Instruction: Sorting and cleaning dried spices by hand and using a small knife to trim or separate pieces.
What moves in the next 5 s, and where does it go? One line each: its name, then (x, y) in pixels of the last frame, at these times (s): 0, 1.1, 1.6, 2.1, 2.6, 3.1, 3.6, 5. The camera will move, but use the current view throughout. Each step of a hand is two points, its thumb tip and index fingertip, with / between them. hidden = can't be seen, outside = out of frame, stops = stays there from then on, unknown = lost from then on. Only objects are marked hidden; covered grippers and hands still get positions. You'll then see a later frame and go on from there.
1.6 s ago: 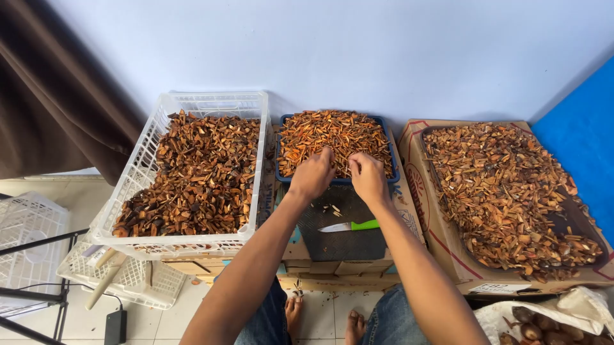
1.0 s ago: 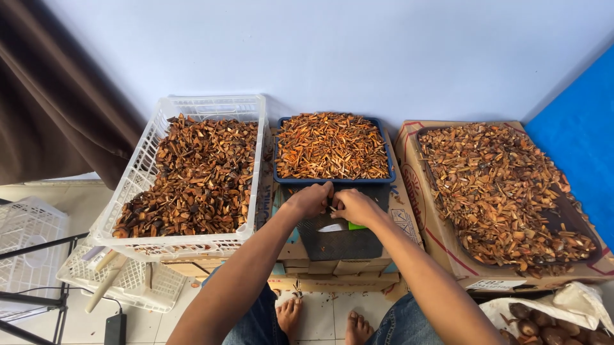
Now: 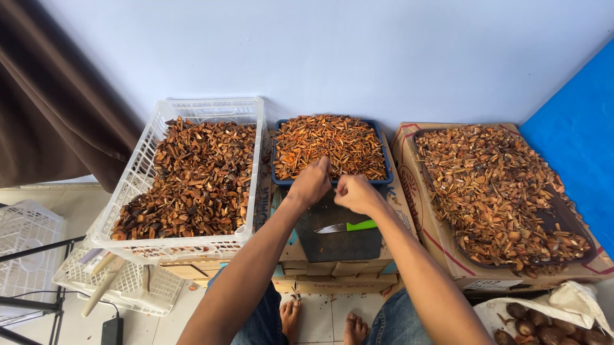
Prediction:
orange-brown dried spice piece: hidden hidden hidden hidden hidden hidden (426, 188) (322, 201)
left hand: (326, 179)/(327, 171) (329, 159)/(327, 149) (365, 178)/(364, 166) (455, 218)/(458, 204) (523, 239)/(530, 227) (522, 233)/(529, 224) (438, 199)/(425, 184) (327, 206)/(317, 196)
right hand: (335, 197)/(340, 196) (361, 167)/(367, 178) (392, 202)/(388, 202) (488, 234)/(487, 231) (543, 245)/(543, 238) (556, 243)/(556, 235) (442, 202)/(439, 196) (356, 237)/(366, 223)

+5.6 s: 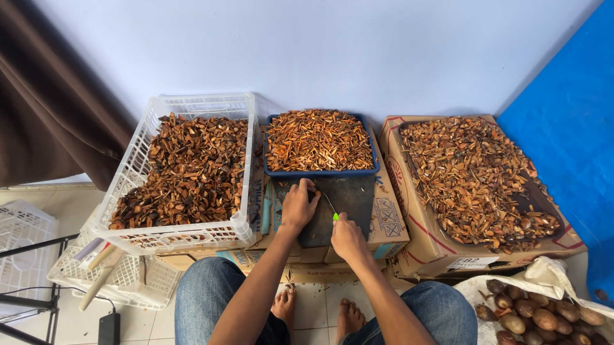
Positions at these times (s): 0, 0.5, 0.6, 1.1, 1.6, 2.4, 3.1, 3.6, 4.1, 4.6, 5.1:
small knife with green handle: (335, 214) (333, 213) (332, 212) (333, 213) (330, 209) (328, 205) (331, 208) (329, 208) (328, 204) (328, 203) (334, 210)
right hand: (337, 223)/(341, 222) (335, 223)/(339, 222) (334, 223)/(339, 222) (334, 222)/(338, 223) (330, 216)/(333, 223) (328, 213)/(332, 218) (331, 214)/(335, 220) (329, 215)/(334, 220) (329, 211)/(332, 218) (327, 210)/(332, 217) (335, 217)/(341, 226)

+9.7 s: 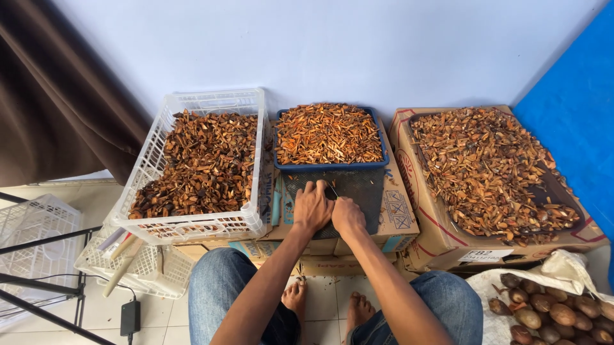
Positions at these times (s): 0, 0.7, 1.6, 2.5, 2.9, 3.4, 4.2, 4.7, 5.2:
small knife with green handle: (338, 196) (378, 196) (369, 196) stops
left hand: (329, 201)/(322, 189) (333, 190)/(320, 181) (328, 187)/(325, 183) (321, 188)/(323, 175) (298, 162)/(298, 161) (295, 161)/(287, 156) (246, 137)/(232, 125) (181, 152)/(173, 137) (199, 152)/(193, 137)
right hand: (336, 203)/(343, 211) (376, 207)/(387, 204) (353, 202)/(364, 197) (339, 185)/(340, 184) (337, 187)/(338, 186) (335, 159)/(338, 145) (293, 167)/(291, 163) (200, 145)/(199, 145) (208, 148)/(206, 145)

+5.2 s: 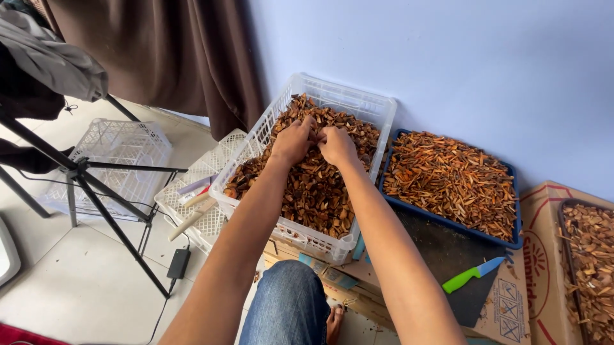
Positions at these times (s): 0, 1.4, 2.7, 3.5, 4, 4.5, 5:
small knife with green handle: (475, 272) (475, 272) (446, 270) (443, 268) (441, 263) stops
dark brown dried spice piece: hidden (462, 275) (444, 258) stops
left hand: (308, 142)/(310, 125) (458, 274)/(461, 260) (442, 261)/(438, 246) (441, 260)/(438, 246) (441, 259)/(437, 247) (440, 259)/(436, 246) (445, 262)/(437, 248)
right hand: (322, 144)/(319, 139) (474, 283)/(475, 276) (454, 311)/(459, 279) (450, 309)/(457, 276) (450, 304)/(452, 271) (450, 302)/(451, 269) (452, 295)/(453, 268)

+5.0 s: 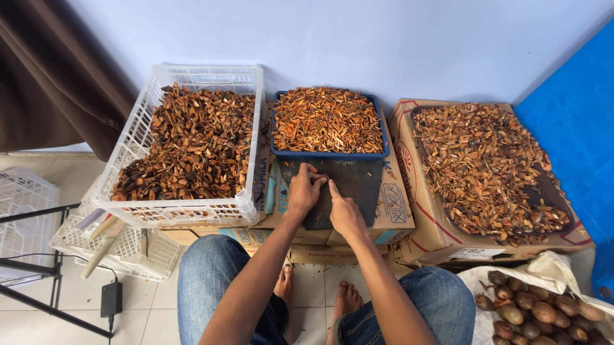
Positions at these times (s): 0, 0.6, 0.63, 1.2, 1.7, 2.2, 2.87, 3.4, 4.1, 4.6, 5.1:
small knife with green handle: (332, 185) (335, 194) (334, 193) (334, 195) (335, 196) (339, 199) (347, 197) (345, 198) stops
right hand: (336, 204)/(333, 185) (335, 199)/(337, 208) (334, 199)/(337, 208) (334, 200)/(337, 209) (334, 202)/(338, 211) (340, 203)/(340, 214) stops

